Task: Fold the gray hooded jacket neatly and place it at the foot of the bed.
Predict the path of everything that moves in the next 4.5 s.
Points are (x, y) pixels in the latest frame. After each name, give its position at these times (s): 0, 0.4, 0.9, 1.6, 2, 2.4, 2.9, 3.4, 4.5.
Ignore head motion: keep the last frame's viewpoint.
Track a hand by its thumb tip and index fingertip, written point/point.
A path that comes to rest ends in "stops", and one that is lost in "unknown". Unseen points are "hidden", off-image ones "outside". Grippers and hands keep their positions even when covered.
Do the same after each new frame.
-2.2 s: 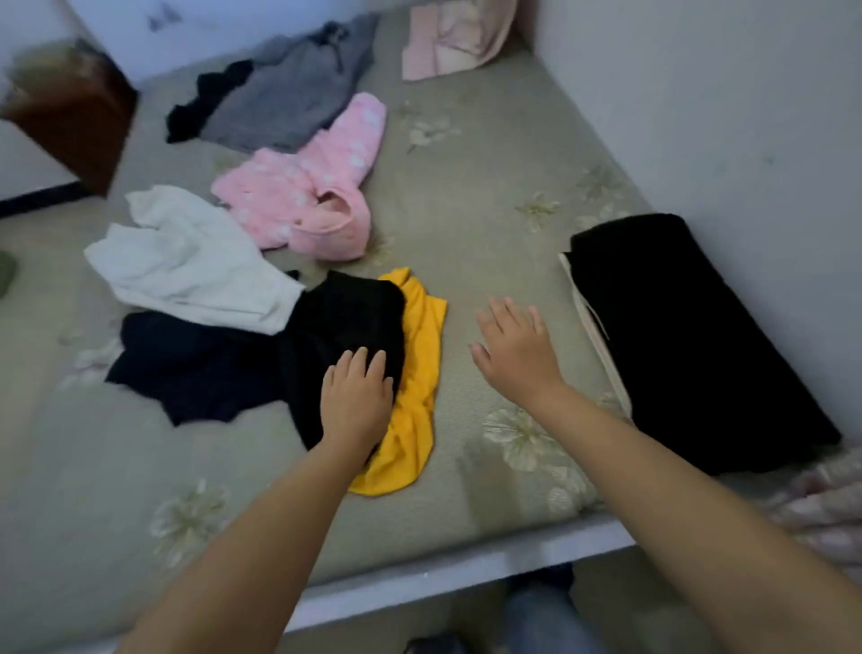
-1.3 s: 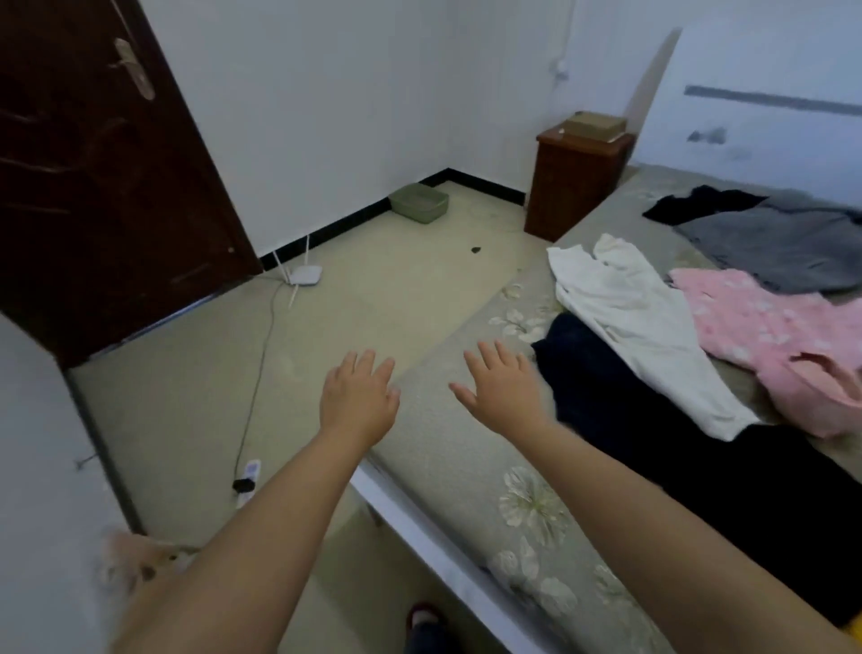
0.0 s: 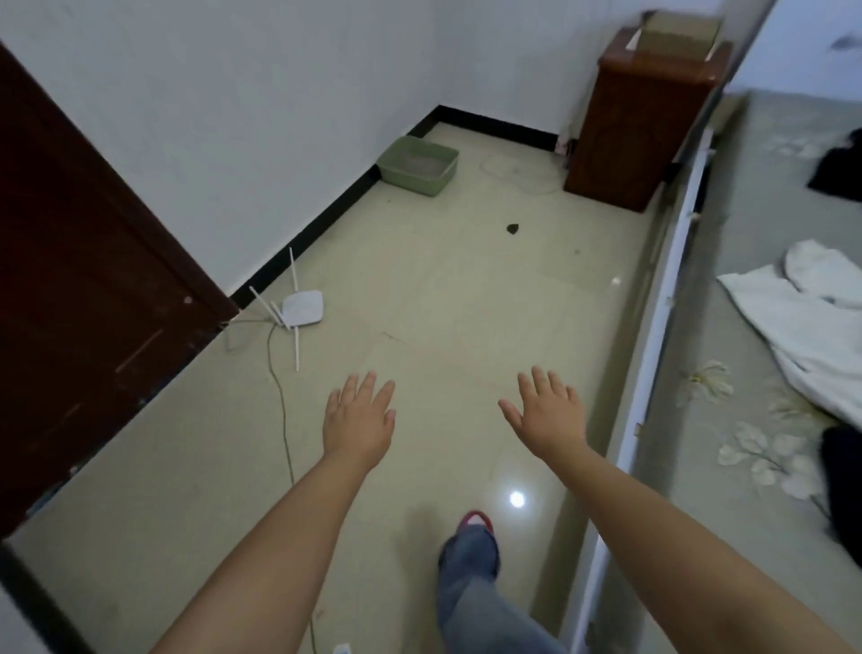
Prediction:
gray hooded zip jacket: outside outside outside outside outside outside outside outside (849, 174)
left hand: (392, 402)/(389, 369) (489, 199)/(491, 180) (636, 91)/(645, 84) (808, 92)/(811, 95) (861, 131)/outside (831, 173)/(820, 184) (847, 164)/(856, 165) (832, 161)/(837, 158) (765, 108)/(783, 114)
right hand: (502, 399)/(521, 369) (578, 216)/(595, 203) (727, 124)/(749, 142) outside outside outside outside (843, 211)/(838, 223) (752, 167)/(758, 175)

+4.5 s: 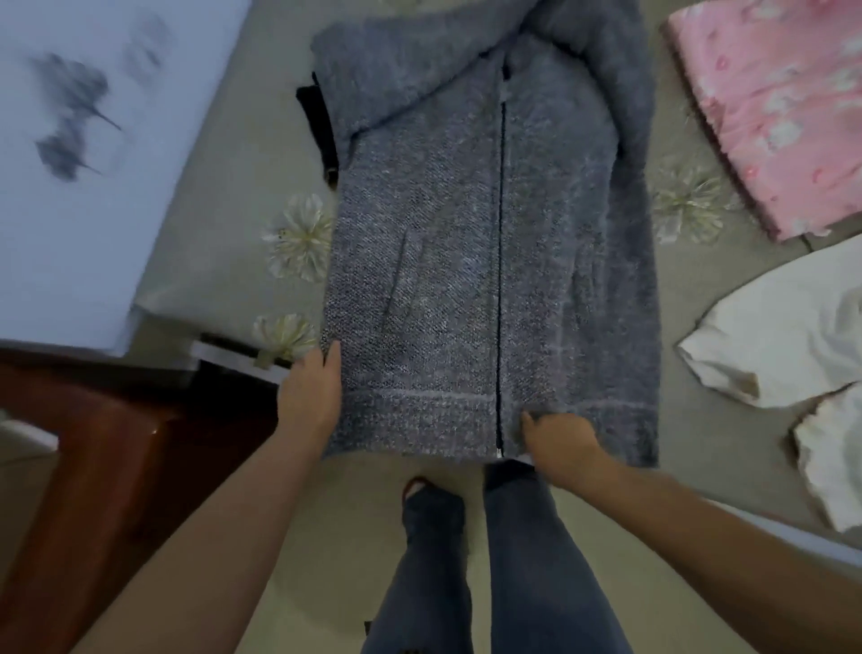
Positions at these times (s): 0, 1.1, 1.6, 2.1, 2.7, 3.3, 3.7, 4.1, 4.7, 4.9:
gray hooded zip jacket: (492, 236) (484, 235) (481, 220) (485, 220) (482, 219) (484, 254) (560, 41) outside outside (724, 48)
left hand: (321, 372)/(328, 329) (411, 186)/(407, 156) (386, 85)/(388, 84) (294, 150)/(283, 149) (448, 47)/(437, 43) (430, 46)/(434, 42) unknown
right hand: (539, 437)/(517, 400) (604, 181)/(606, 166) (637, 114)/(645, 108) (600, 81)/(608, 92) (559, 132)/(563, 104) (615, 112)/(621, 111) unknown

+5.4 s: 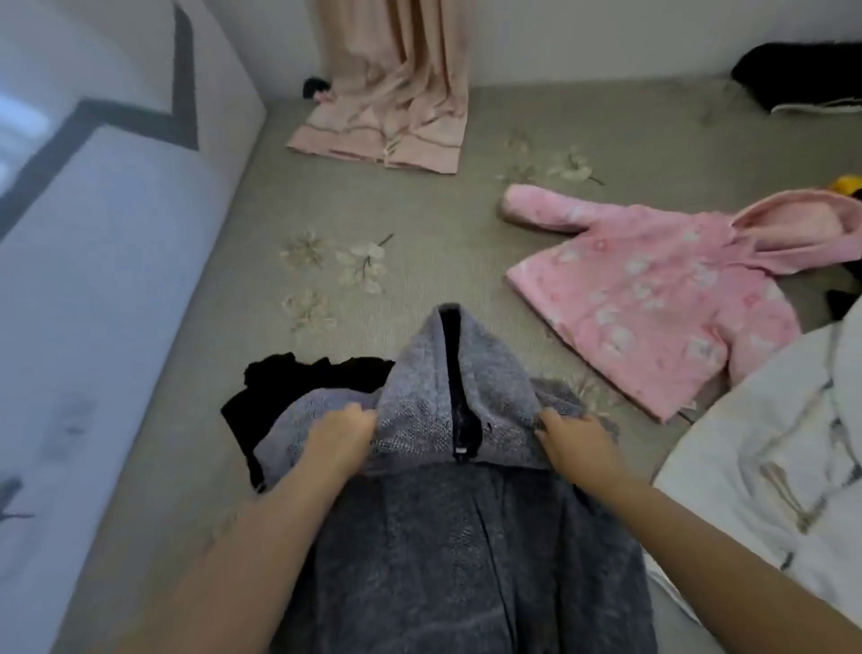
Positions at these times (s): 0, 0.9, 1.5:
gray hooded zip jacket: (469, 519) (457, 515) (445, 358)
left hand: (365, 427)/(362, 420) (406, 416)/(407, 381) (392, 236)/(382, 202)
right hand: (535, 430)/(541, 422) (507, 425)/(505, 396) (483, 230)/(488, 201)

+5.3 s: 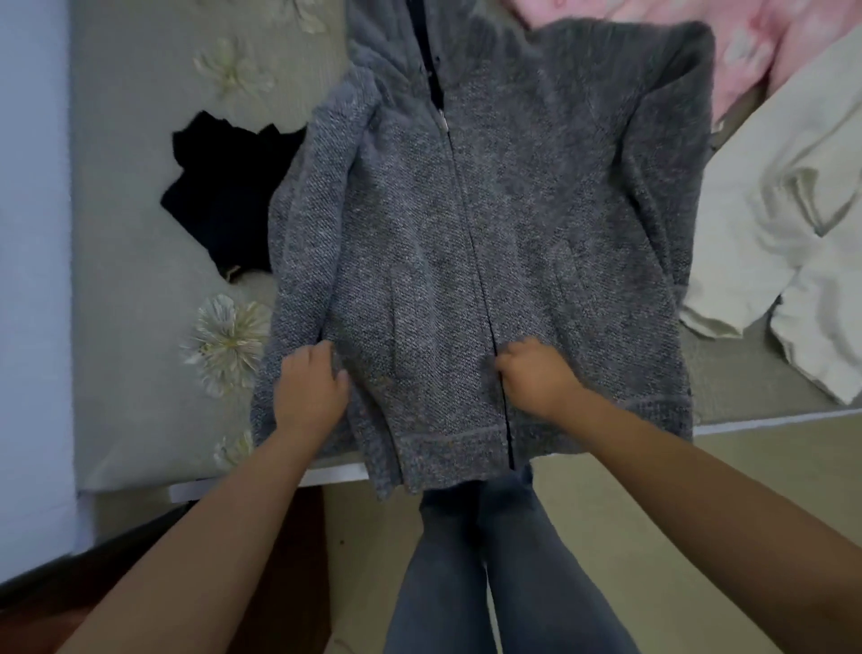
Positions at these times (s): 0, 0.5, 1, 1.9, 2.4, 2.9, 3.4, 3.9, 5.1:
gray hooded zip jacket: (478, 249) (427, 247) (359, 202) (445, 170) (516, 206) (506, 209) (482, 209) (475, 206) (461, 175)
left hand: (339, 366)/(323, 343) (247, 263)/(251, 270) (131, 221)/(113, 210) (443, 81)/(431, 18) (413, 189)/(400, 159) (365, 180)/(365, 160) (366, 200)/(370, 203) (364, 167)/(340, 181) (333, 132)/(309, 125)
right hand: (506, 366)/(495, 358) (405, 235)/(398, 235) (238, 177)/(246, 158) (542, 176)/(559, 173) (486, 247)/(500, 222) (412, 233)/(469, 212) (628, 131)/(621, 138) (553, 163)/(571, 152) (510, 112)/(516, 72)

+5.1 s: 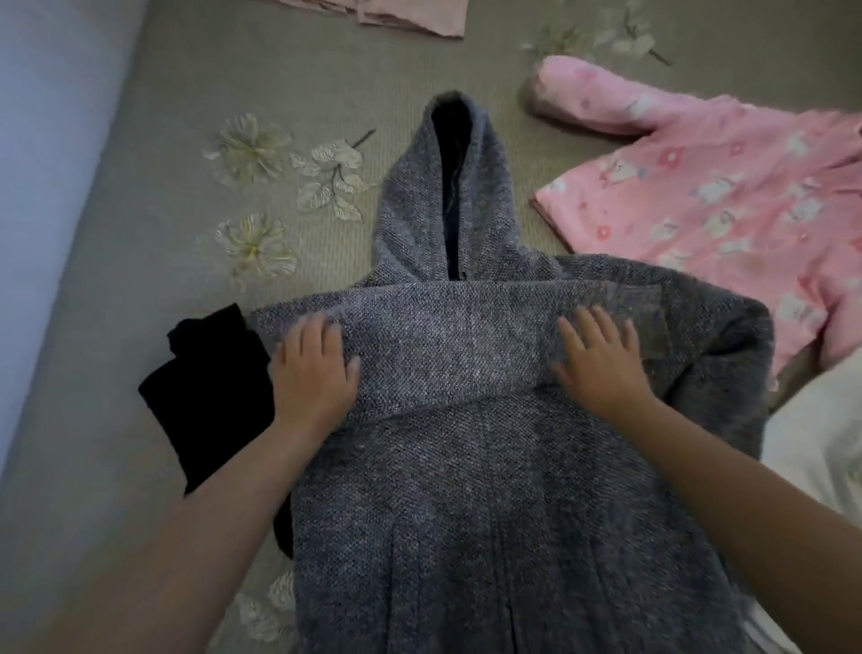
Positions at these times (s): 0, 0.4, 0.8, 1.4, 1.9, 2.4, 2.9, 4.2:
gray hooded zip jacket: (492, 432) (487, 436) (460, 451) (386, 450) (419, 456) (484, 446) (509, 452) (561, 524)
left hand: (348, 357)/(322, 339) (308, 437)/(313, 417) (300, 460)/(295, 437) (265, 467)/(284, 476) (270, 475)/(286, 473) (384, 482)/(392, 448) (418, 415)/(446, 365) (422, 460)/(413, 399)
right hand: (552, 356)/(560, 309) (482, 392)/(467, 359) (391, 343)/(402, 348) (279, 300)/(281, 299) (292, 306)/(305, 283) (593, 448)/(608, 406) (620, 368)/(606, 327) (618, 390)/(579, 341)

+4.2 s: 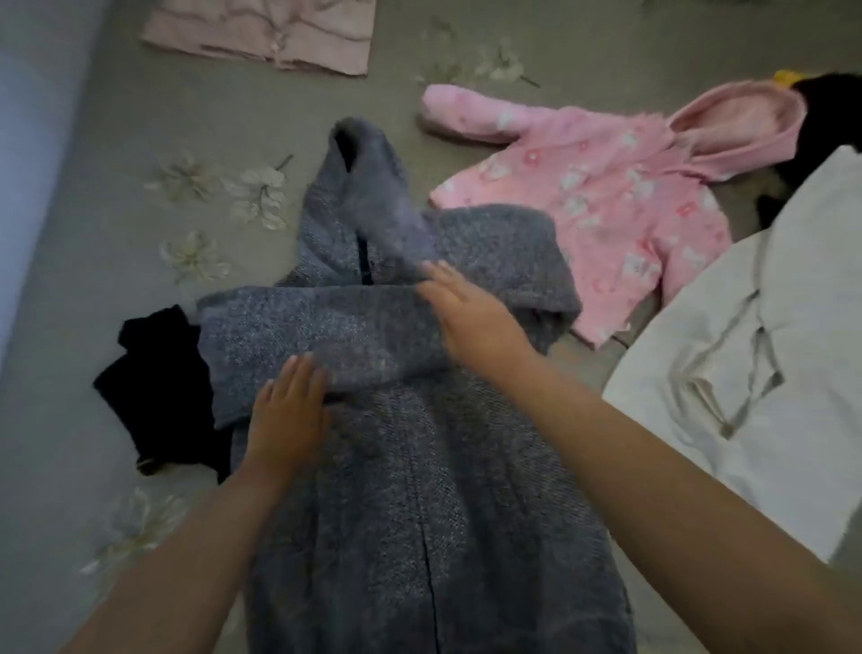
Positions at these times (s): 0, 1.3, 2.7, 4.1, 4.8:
gray hooded zip jacket: (411, 411) (389, 361) (369, 371) (392, 444) (401, 457)
left hand: (326, 397)/(319, 353) (323, 287)/(290, 274) (261, 274)/(275, 282) (321, 432)/(284, 407) (370, 558)/(364, 510)
right hand: (452, 316)/(419, 283) (471, 269)/(484, 248) (422, 301)/(423, 317) (455, 413)/(472, 398) (531, 577)/(526, 541)

